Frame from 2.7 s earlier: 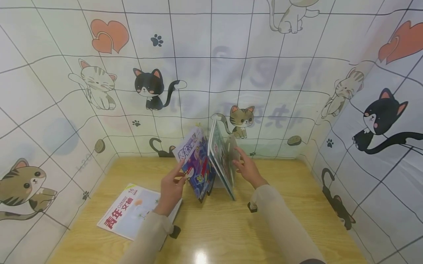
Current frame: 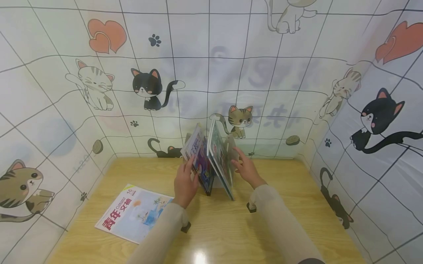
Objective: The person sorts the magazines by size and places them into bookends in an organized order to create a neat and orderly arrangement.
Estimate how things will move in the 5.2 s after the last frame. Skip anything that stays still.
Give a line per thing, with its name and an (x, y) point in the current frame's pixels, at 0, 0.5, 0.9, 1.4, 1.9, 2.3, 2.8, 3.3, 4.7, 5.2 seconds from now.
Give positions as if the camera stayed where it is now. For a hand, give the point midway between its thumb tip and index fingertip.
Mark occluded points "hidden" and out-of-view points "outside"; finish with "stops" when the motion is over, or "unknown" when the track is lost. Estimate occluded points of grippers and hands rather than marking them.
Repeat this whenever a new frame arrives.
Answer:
left hand: (198, 165) (190, 169) (181, 171) (167, 174) (152, 176) (140, 180) (127, 188) (123, 201) (126, 206) (131, 206)

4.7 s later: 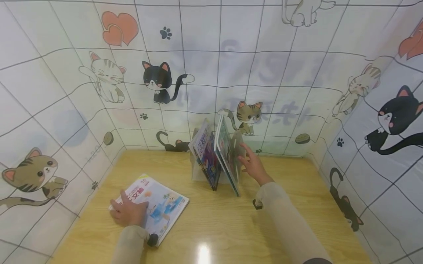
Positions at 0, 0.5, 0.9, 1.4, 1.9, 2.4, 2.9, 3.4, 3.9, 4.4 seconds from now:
white magazine with red title: (149, 208) (152, 207) (153, 206) (157, 205) (160, 207) (163, 207) (167, 204) (171, 197) (170, 192) (168, 187)
left hand: (134, 197) (139, 198) (140, 198) (140, 198) (143, 199) (144, 194) (149, 187) (150, 184) (150, 181) (148, 178)

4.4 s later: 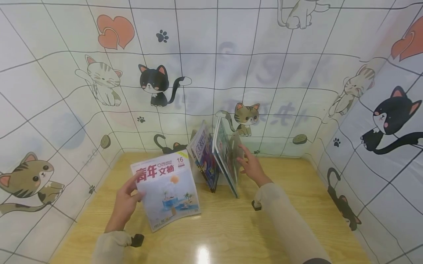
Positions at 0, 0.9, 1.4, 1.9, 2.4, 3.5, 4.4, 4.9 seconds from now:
white magazine with red title: (167, 190) (177, 176) (179, 170) (186, 164) (190, 160) (198, 152) (205, 151) (206, 153)
left hand: (145, 181) (156, 170) (161, 167) (168, 166) (176, 162) (190, 152) (199, 153) (200, 153)

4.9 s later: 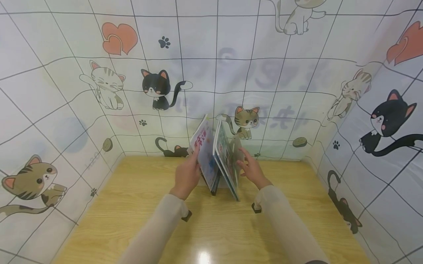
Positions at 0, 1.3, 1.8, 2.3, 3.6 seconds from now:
left hand: (201, 155) (205, 157) (204, 157) (206, 160) (208, 162)

